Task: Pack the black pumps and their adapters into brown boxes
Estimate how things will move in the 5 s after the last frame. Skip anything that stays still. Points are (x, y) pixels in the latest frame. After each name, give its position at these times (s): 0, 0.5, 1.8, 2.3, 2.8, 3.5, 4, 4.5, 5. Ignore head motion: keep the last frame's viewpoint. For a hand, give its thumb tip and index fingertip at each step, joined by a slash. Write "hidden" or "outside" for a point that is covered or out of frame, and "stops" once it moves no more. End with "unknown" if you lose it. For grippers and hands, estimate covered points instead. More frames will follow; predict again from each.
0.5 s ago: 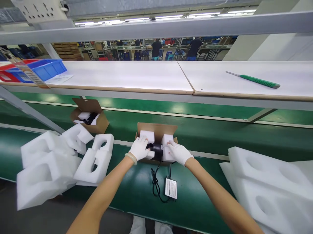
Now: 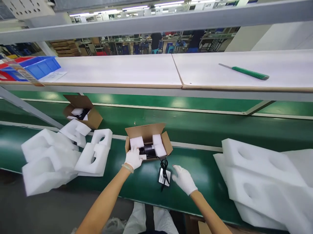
black adapter with label and cord: (164, 177) (158, 178) (145, 188) (134, 160) (137, 161) (142, 160) (144, 153) (150, 148) (150, 151)
left hand: (139, 156)/(138, 147) (158, 190)/(154, 176) (152, 193)/(149, 173) (133, 160)/(134, 150) (138, 162)/(139, 153) (141, 157)/(142, 150) (142, 151)/(140, 145) (149, 147)/(148, 143) (143, 154)/(141, 152)
right hand: (174, 173)/(169, 164) (169, 181)/(163, 173) (154, 153)/(150, 149) (149, 164)/(150, 161) (147, 151)/(145, 143) (149, 149)/(145, 147) unknown

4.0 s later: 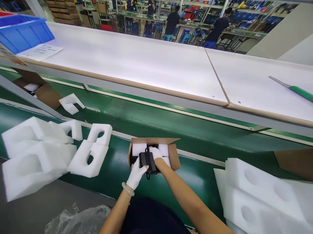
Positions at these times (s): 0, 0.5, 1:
black adapter with label and cord: (147, 161) (154, 154) (153, 156)
left hand: (148, 164)/(146, 154) (155, 157)/(153, 151) (147, 165)/(145, 160)

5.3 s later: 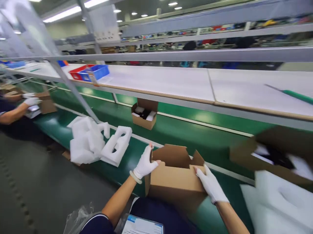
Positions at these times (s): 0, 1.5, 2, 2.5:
brown cardboard box: (175, 179) (175, 184) (178, 159) (166, 166)
left hand: (159, 158)/(152, 141) (164, 159)/(163, 153) (140, 136)/(150, 144) (147, 157)/(147, 159)
right hand: (196, 166)/(198, 161) (185, 176)/(188, 166) (224, 162)/(201, 156) (189, 170)/(185, 171)

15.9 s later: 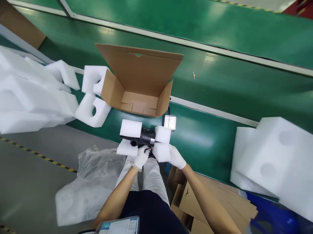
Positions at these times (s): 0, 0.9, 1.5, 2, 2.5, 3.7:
black pump: (145, 138) (144, 137) (136, 119) (123, 88) (135, 96) (141, 105)
black adapter with label and cord: (170, 122) (170, 122) (170, 122) (170, 122) (170, 122) (172, 177)
white foam end cap: (129, 136) (128, 134) (122, 112) (113, 76) (118, 85) (125, 88)
white foam end cap: (162, 144) hidden hidden (161, 94) (155, 93) (159, 98)
left hand: (149, 149)/(151, 149) (124, 129)/(125, 124) unknown

